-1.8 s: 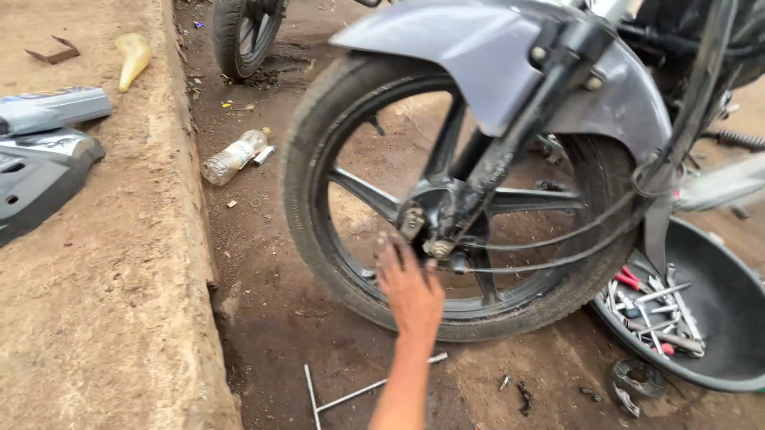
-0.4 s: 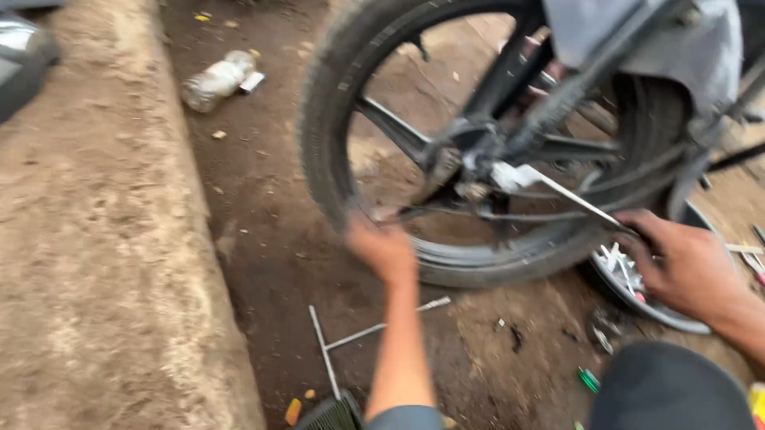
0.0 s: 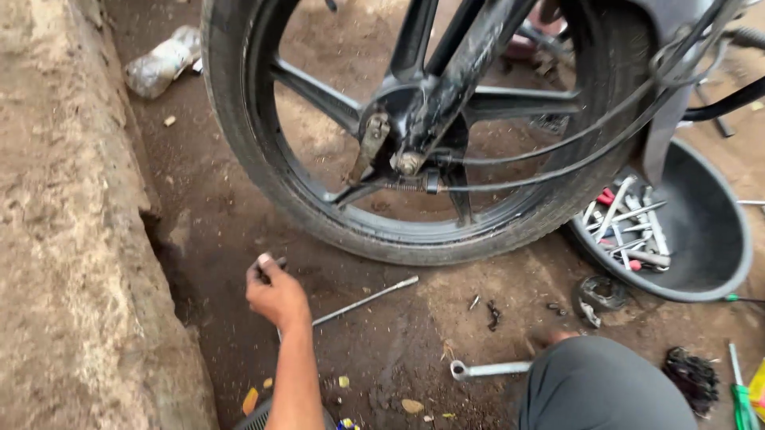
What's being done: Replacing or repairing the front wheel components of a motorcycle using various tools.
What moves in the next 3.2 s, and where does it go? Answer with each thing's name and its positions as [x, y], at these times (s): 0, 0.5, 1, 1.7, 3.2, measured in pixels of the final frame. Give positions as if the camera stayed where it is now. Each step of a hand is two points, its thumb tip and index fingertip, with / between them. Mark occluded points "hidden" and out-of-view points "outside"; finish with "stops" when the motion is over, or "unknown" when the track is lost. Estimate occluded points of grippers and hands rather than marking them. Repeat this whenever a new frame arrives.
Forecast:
small metal bolt: hidden [533, 299] [636, 238] [494, 263] [409, 262]
left hand: [266, 259]/[273, 262] [511, 312]/[508, 321] [644, 256]/[661, 263] [489, 271]/[485, 271] [395, 272]/[394, 267]
right hand: [533, 346]/[529, 336] [541, 299]/[537, 287] [646, 254]/[634, 245] [498, 238]/[500, 257] outside

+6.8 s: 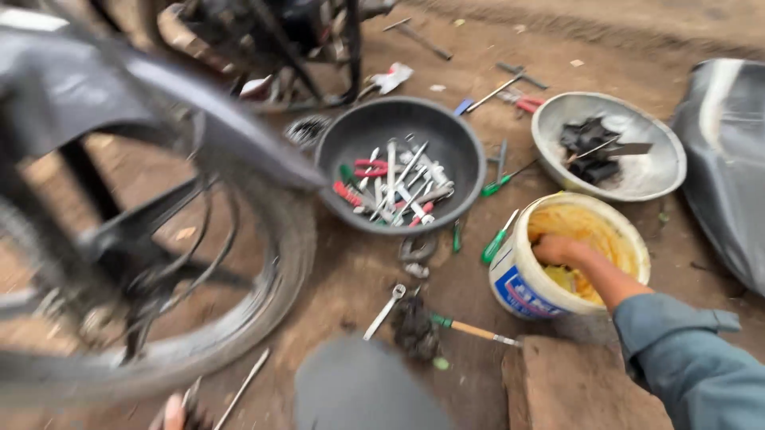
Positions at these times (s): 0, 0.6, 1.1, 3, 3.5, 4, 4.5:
small metal bolt: [194, 389] [16, 426] outside hidden hidden outside outside
white and blue SKF grease bucket: [568, 257] [540, 290] stops
left hand: [175, 400]/[189, 396] outside outside unknown
right hand: [529, 263]/[537, 268] [420, 284]/[403, 237] outside [534, 321]/[578, 283] [584, 344]/[603, 298] unknown

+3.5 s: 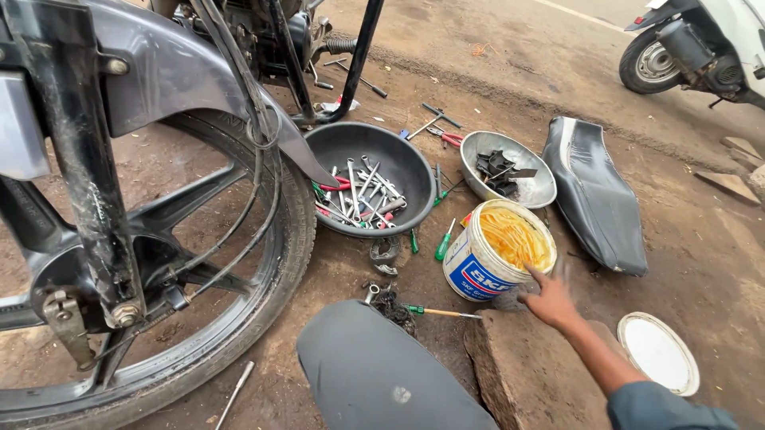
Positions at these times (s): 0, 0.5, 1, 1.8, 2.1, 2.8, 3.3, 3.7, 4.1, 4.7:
small metal bolt: hidden outside outside outside outside outside outside outside [9, 386] [46, 330]

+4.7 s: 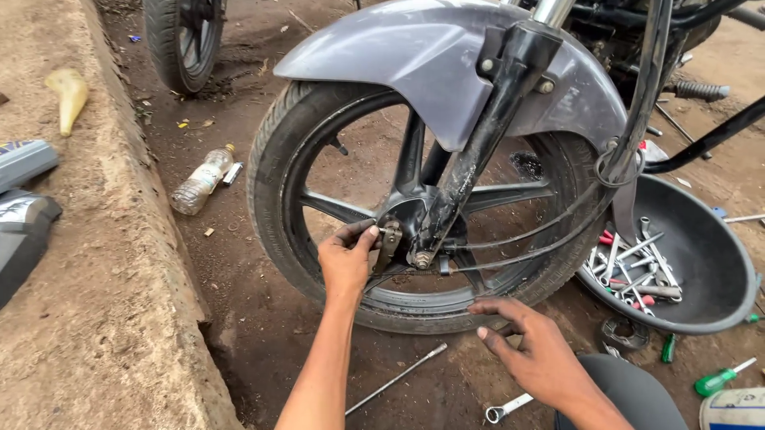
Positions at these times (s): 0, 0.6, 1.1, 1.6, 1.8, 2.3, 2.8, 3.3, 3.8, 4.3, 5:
black oily rag: hidden hidden hidden [593, 373] [593, 373] [593, 373] [593, 373] [593, 373] [593, 373] [593, 373] [587, 399]
left hand: [374, 229]/[372, 223] [374, 226]/[372, 219] [369, 221]/[371, 228] [364, 227]/[368, 225] [360, 222]/[371, 223] [358, 226]/[364, 224] [363, 220]/[367, 224] [365, 222]/[368, 220] [368, 225]/[373, 219] [360, 234]/[356, 229] [574, 382]/[563, 382]
right hand: [481, 333]/[474, 304] [493, 334]/[487, 311] [445, 199]/[465, 182] [432, 195]/[452, 182] [433, 197]/[450, 184] [429, 197]/[451, 179] [430, 198]/[445, 185] [432, 195]/[446, 188] [435, 198]/[453, 185] [443, 214]/[457, 197] [599, 425]/[610, 402]

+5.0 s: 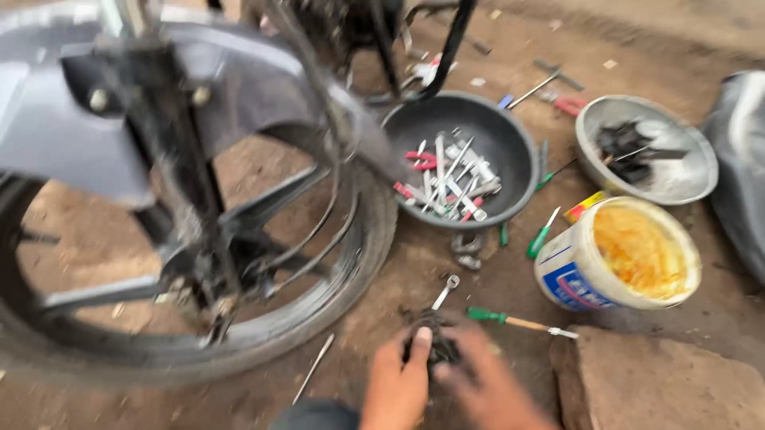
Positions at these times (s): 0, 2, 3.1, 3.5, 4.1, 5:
T-handle socket wrench: hidden outside outside [10, 325] outside [7, 345]
small metal bolt: hidden [116, 331] [116, 331] [155, 305] [148, 305] [151, 310]
black oily rag: [433, 342] outside hidden hidden hidden hidden
left hand: [415, 335]/[413, 334] outside outside outside outside outside
right hand: [444, 363]/[449, 334] outside [50, 349]/[26, 336] [59, 331]/[28, 317] [88, 328]/[46, 315] [175, 190]/[220, 134]

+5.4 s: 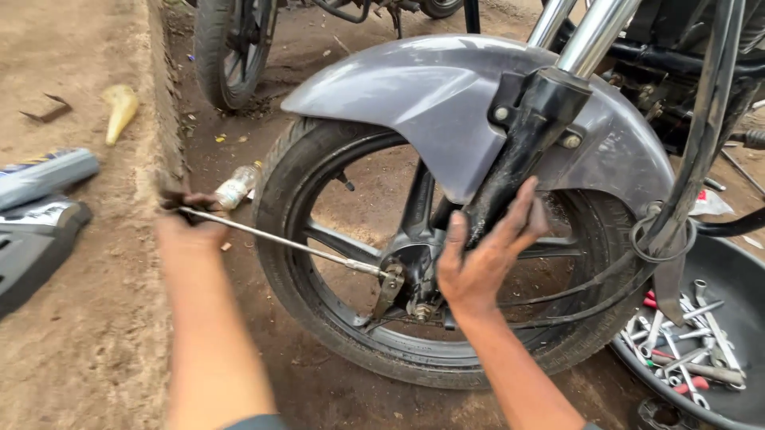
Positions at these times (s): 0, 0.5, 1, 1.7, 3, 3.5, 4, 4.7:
T-handle socket wrench: [275, 238] [277, 231] [257, 259] [256, 245] [266, 243] [281, 222] [264, 244] [258, 236]
left hand: [178, 171]/[197, 171] [258, 197]/[270, 204] [197, 188]/[216, 193] [194, 178]/[205, 185] [149, 184]/[170, 183] [160, 183]/[173, 169] [195, 172]/[208, 184] [155, 155]/[175, 164]
right hand: [461, 214]/[534, 182] [450, 215]/[528, 186] [446, 216]/[527, 187] [447, 217]/[529, 188] [447, 219]/[527, 189] [446, 218]/[526, 188] [448, 219]/[529, 191] [445, 219]/[523, 193]

